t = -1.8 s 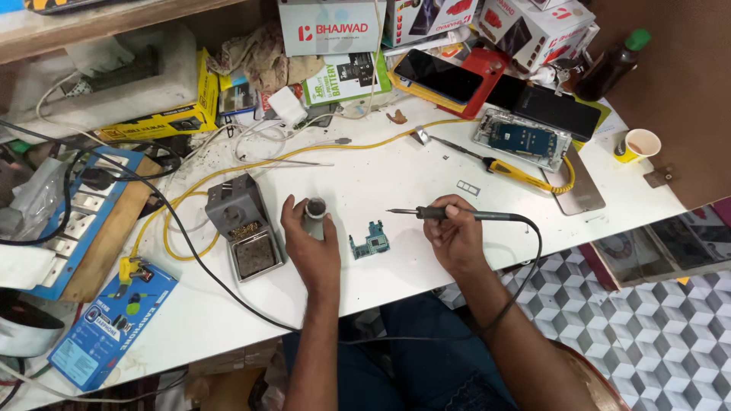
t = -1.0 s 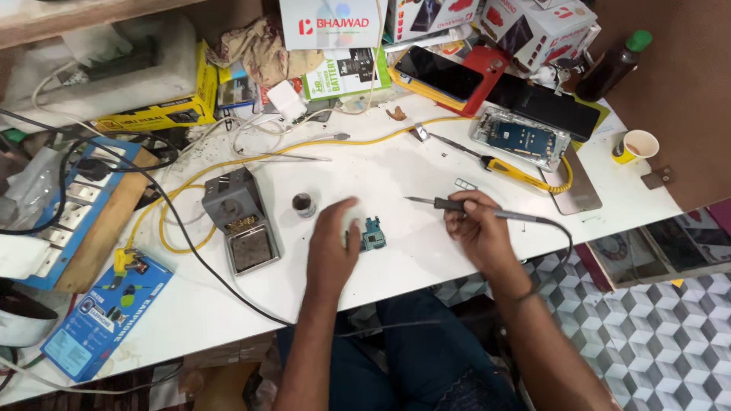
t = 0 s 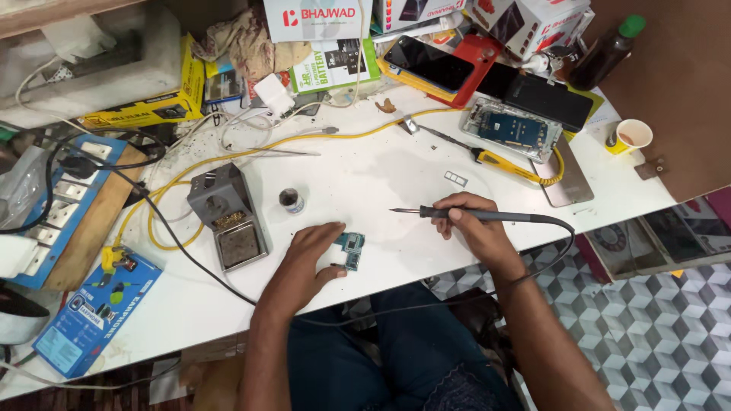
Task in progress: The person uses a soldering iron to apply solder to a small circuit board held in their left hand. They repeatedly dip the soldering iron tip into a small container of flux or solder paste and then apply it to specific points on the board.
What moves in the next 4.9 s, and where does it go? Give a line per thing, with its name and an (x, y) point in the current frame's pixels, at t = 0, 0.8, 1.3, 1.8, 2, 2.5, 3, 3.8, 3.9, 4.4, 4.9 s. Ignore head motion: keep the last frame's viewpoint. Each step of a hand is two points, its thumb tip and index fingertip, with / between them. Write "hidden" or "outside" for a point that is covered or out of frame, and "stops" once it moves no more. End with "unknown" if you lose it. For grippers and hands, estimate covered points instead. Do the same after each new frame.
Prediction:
dark grey soldering iron: (453, 213) (433, 233) (426, 253) (422, 254) stops
small teal circuit board: (351, 248) (350, 228) stops
left hand: (345, 276)/(342, 227) (361, 258)/(341, 222) (359, 257)/(337, 223) (359, 258)/(337, 223) (359, 259)/(337, 222) (358, 259)/(332, 213) stops
right hand: (452, 211)/(437, 208) (417, 240)/(410, 229) (408, 259)/(401, 248) (403, 264)/(394, 250) stops

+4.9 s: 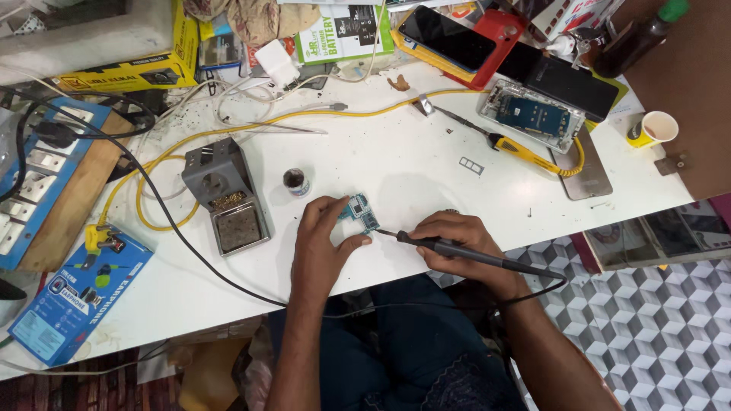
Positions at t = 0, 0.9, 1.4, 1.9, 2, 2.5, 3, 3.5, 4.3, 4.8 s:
left hand: (371, 242)/(348, 197) (371, 244)/(347, 199) (370, 243)/(346, 198) (357, 224)/(340, 194) (350, 218)/(338, 196) (342, 215)/(338, 201) (343, 220)/(326, 192) (346, 218)/(335, 200) stops
right hand: (420, 253)/(412, 238) (419, 253)/(410, 236) (420, 253)/(410, 237) (427, 243)/(422, 228) (428, 242)/(423, 229) (431, 243)/(426, 230) (428, 247)/(422, 233) (418, 254)/(413, 237) (415, 257)/(405, 241) (418, 259)/(404, 247)

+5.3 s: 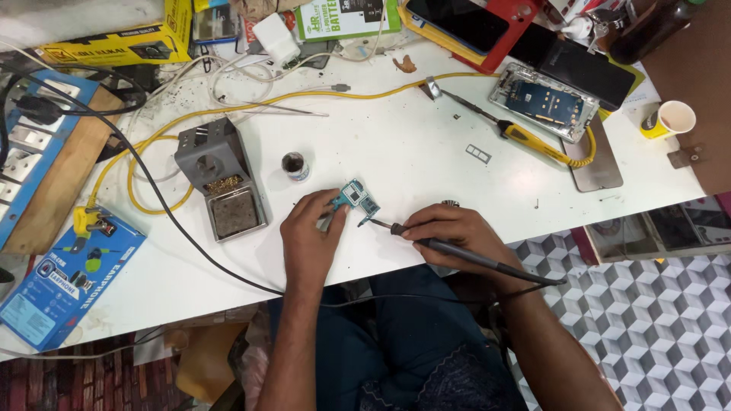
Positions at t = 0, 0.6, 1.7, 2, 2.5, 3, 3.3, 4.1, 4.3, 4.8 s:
dark grey soldering iron: (434, 243) (434, 243) (432, 242) (432, 242) (434, 241) (432, 239) (432, 240) (436, 238) (438, 235) (455, 214)
right hand: (416, 248)/(407, 238) (416, 247)/(406, 236) (413, 248)/(404, 235) (414, 247)/(405, 233) (415, 246)/(406, 231) (413, 245)/(405, 231) (414, 246)/(406, 230) (414, 242)/(409, 226) (419, 240)/(414, 225) (438, 215)/(432, 208)

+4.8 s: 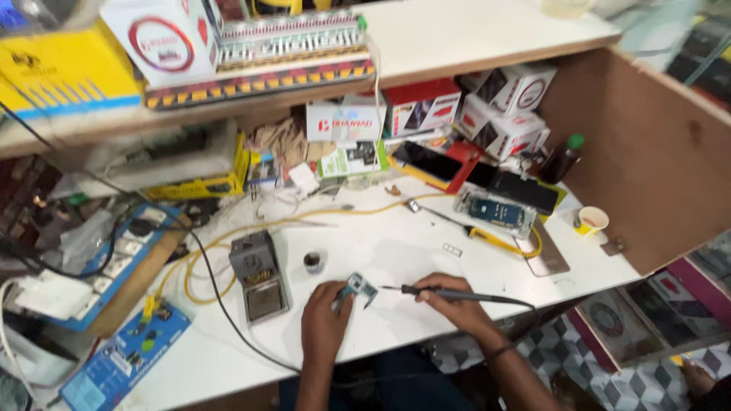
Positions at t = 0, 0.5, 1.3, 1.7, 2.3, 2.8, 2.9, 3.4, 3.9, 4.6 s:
dark grey soldering iron: (434, 293) (442, 288) (432, 289) (427, 298) (439, 285) (436, 296) (434, 299) (432, 301) (431, 306) (430, 309)
left hand: (351, 295)/(345, 284) (356, 295)/(348, 284) (366, 300)/(350, 279) (362, 293)/(350, 276) (360, 297)/(349, 278) (365, 300)/(349, 265) (361, 298)/(351, 266) (361, 298)/(353, 271) stops
right hand: (421, 295)/(416, 290) (427, 287)/(418, 284) (414, 294)/(408, 281) (410, 303)/(408, 289) (425, 286)/(417, 278) (414, 299)/(416, 294) (413, 301)/(416, 297) (409, 305)/(410, 295) (412, 308)/(406, 300) (415, 312)/(402, 303)

